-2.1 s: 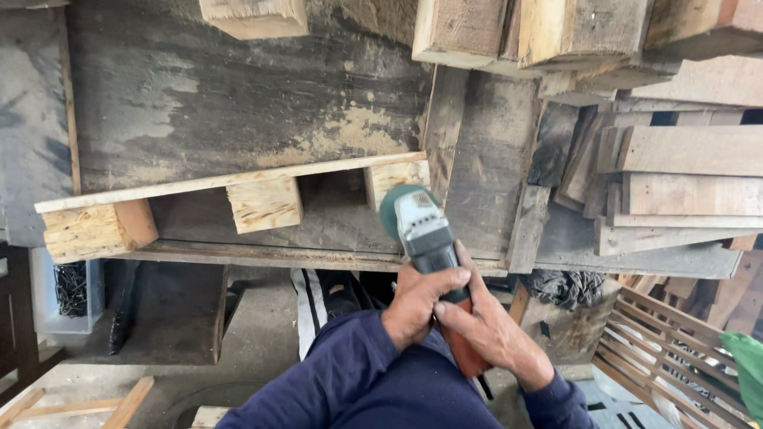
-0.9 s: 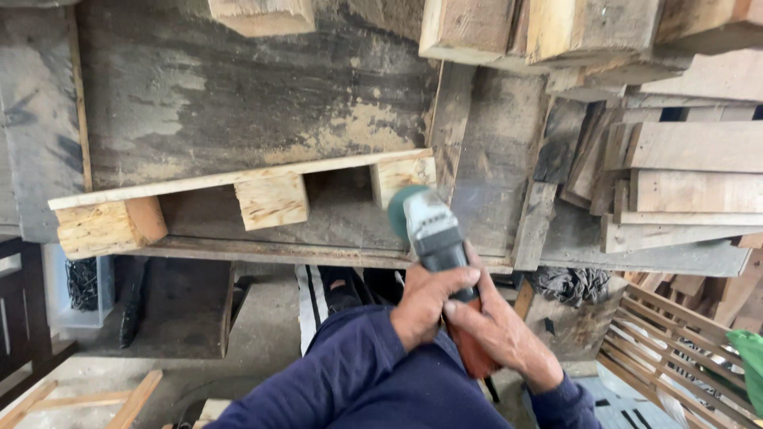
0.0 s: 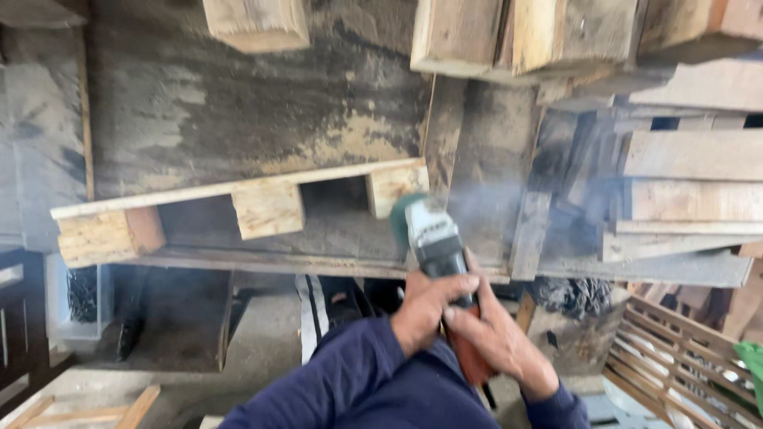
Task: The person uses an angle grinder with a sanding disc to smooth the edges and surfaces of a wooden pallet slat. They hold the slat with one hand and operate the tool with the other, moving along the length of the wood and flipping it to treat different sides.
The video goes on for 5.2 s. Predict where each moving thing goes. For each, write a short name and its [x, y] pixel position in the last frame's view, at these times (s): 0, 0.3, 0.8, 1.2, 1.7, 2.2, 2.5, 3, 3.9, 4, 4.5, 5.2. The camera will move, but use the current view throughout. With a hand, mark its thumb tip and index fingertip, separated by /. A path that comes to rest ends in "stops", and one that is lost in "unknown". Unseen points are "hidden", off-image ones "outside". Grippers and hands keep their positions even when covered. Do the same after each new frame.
orange and gray angle grinder: [444, 267] [460, 253] [422, 259] [445, 255] [415, 265] [446, 276] [461, 273] [420, 285] [453, 270] [448, 278] [449, 267] [453, 234]
left hand: [469, 278]/[466, 263] [481, 266]/[481, 255] [446, 268]/[444, 255] [465, 264]/[462, 249] [435, 273]/[437, 259] [468, 289]/[464, 274] [481, 286]/[479, 273] [442, 294]/[437, 277] [478, 281]/[475, 270] [474, 284]/[468, 273] [477, 268]/[474, 257] [478, 239]/[476, 235]
right hand: [451, 314]/[469, 255] [459, 298]/[486, 242] [420, 313]/[449, 237] [439, 304]/[471, 234] [419, 318]/[442, 244] [443, 325]/[473, 256] [456, 319]/[486, 254] [425, 336]/[442, 263] [454, 325]/[477, 257] [446, 331]/[467, 257] [446, 310]/[468, 241] [456, 281]/[476, 216]

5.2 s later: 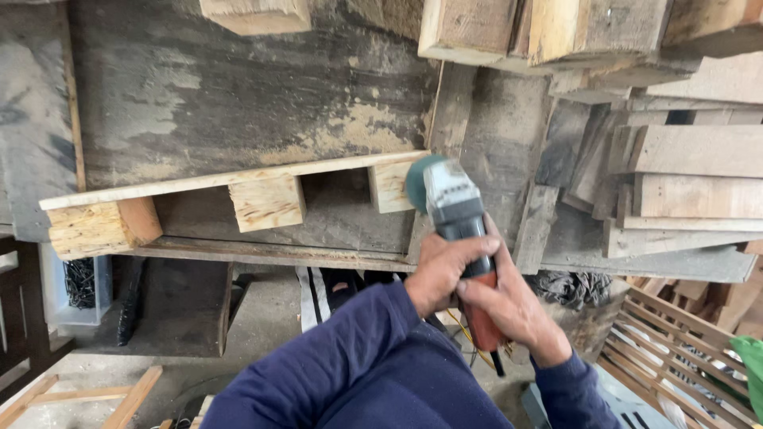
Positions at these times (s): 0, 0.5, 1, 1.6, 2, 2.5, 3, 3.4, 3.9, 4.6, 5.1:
orange and gray angle grinder: [463, 236] [469, 252] [489, 225] [466, 172] [467, 186] [505, 251] [527, 224] [484, 227] [424, 236] [421, 253] [418, 294]
wooden pallet slat with three blocks: [265, 197] [265, 197] [265, 197] [265, 197] [265, 197] [265, 197] [265, 197] [265, 197] [255, 188] [266, 167] [274, 183]
left hand: [488, 242]/[486, 237] [495, 260]/[489, 248] [515, 234]/[508, 216] [494, 179]/[483, 164] [503, 200]/[491, 179] [535, 278]/[521, 238] [488, 329]/[502, 285] [428, 319]/[434, 281] [297, 243]/[284, 171] [274, 147]/[271, 136] [291, 210]/[272, 146]
right hand: [463, 286]/[487, 218] [471, 305]/[493, 230] [485, 277]/[515, 200] [484, 223]/[486, 146] [490, 244]/[492, 159] [488, 267]/[506, 234] [526, 229]/[497, 220] [494, 229]/[461, 217] [424, 246]/[403, 227] [416, 270]/[391, 253] [411, 307]/[398, 282]

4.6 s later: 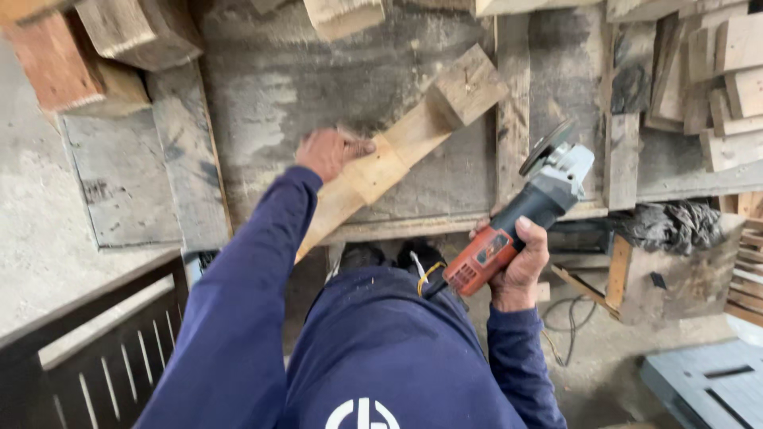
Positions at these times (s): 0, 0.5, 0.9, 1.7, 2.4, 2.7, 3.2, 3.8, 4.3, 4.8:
orange and gray angle grinder: [525, 213] [531, 250] [558, 295] [559, 331] [557, 328] [547, 346] [518, 341] [506, 335] [508, 328] [510, 327]
wooden pallet slat with three blocks: [374, 169] [384, 179] [402, 185] [432, 169] [490, 198] [490, 198] [444, 184] [437, 185] [434, 180] [424, 182]
left hand: [376, 154]/[367, 150] [396, 205]/[372, 155] [385, 211]/[421, 165] [455, 251]/[506, 227] [495, 369]/[538, 359] [500, 399]/[530, 377] [526, 224]/[499, 224] [516, 222]/[494, 222] [512, 220]/[488, 222] [506, 218]/[482, 221]
right hand: [525, 228]/[495, 221] [528, 262]/[508, 246] [556, 306]/[545, 280] [547, 338]/[556, 315] [556, 323]/[538, 313] [547, 346]/[531, 335] [522, 348]/[502, 335] [511, 336]/[497, 324] [512, 332]/[496, 321] [517, 329]/[501, 316]

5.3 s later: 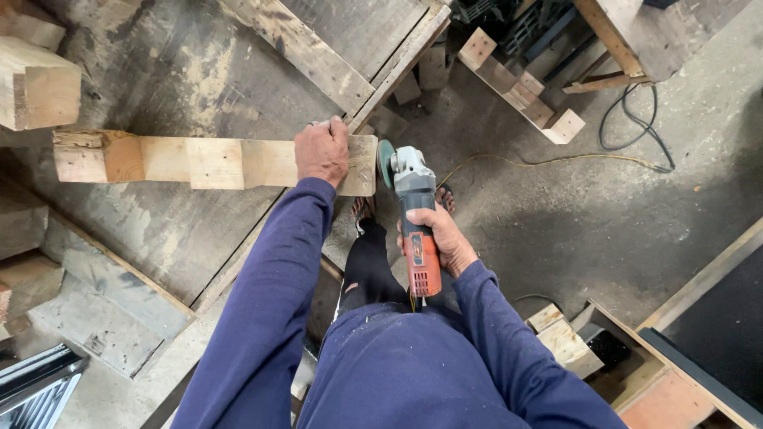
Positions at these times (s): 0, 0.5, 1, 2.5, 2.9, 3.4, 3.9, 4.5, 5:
orange and gray angle grinder: [416, 212] [415, 201] [413, 220] [410, 223] [410, 217] [412, 206] [414, 191] [411, 211] [411, 188]
wooden pallet slat with three blocks: [216, 163] [213, 156] [211, 147] [214, 135] stops
left hand: [338, 114]/[336, 133] [335, 115]/[334, 133] [338, 110]/[336, 125] [339, 90]/[339, 110] [339, 90]/[337, 111] [337, 92]/[334, 115] stops
right hand: [411, 211]/[408, 206] [412, 206]/[405, 206] [409, 223]/[403, 217] [404, 226]/[399, 221] [405, 218]/[398, 218] [406, 207]/[402, 203] [410, 198]/[402, 201] [404, 209]/[401, 201] [404, 193]/[402, 188]

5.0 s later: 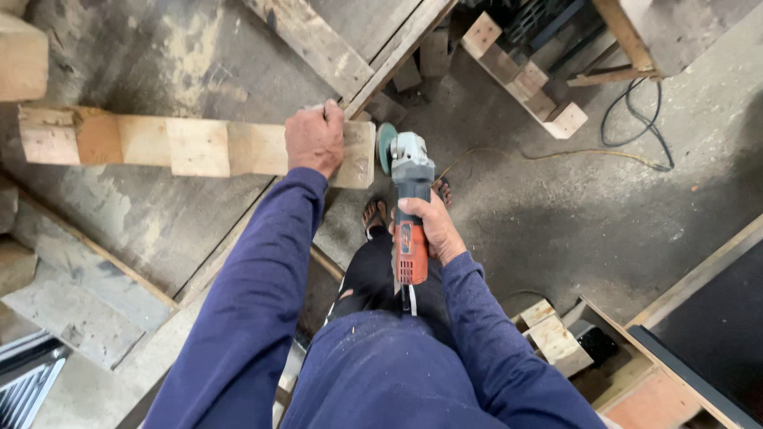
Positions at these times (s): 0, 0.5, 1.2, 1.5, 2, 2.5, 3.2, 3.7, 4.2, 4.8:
orange and gray angle grinder: [412, 200] [413, 234] [412, 210] [407, 235] [413, 231] [415, 204] [411, 229] [411, 231] [409, 225] [408, 213]
right hand: [405, 207]/[403, 199] [407, 234]/[403, 222] [408, 219]/[400, 212] [404, 240]/[398, 227] [407, 231]/[401, 226] [413, 207]/[403, 205] [409, 233]/[398, 232] [407, 240]/[395, 240] [402, 232]/[399, 226] [403, 223]/[396, 216]

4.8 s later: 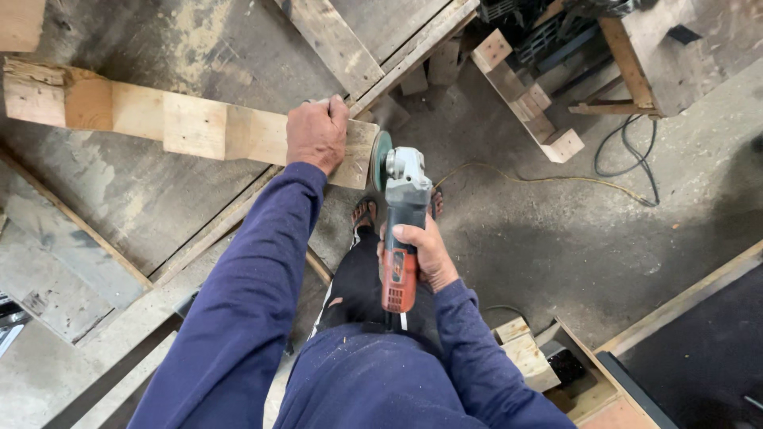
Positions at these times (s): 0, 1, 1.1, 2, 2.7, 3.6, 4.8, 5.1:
orange and gray angle grinder: [404, 223] [434, 226] [441, 216] [322, 220] [342, 222] [408, 276] [383, 256] [387, 254]
wooden pallet slat with three blocks: [195, 126] [192, 128] [181, 127] [184, 163] [179, 68] [190, 103] [176, 103] [174, 99]
left hand: [336, 98]/[334, 117] [320, 101]/[318, 109] [291, 119]/[283, 105] [212, 168]/[189, 116] [187, 38]/[137, 54] [337, 211]/[359, 137] [328, 120]/[327, 133] [328, 120]/[325, 131]
right hand: [400, 233]/[391, 224] [429, 237]/[423, 228] [436, 228]/[428, 218] [310, 234]/[316, 197] [328, 239]/[336, 209] [399, 283]/[387, 267] [381, 259]/[371, 252] [382, 258]/[371, 249]

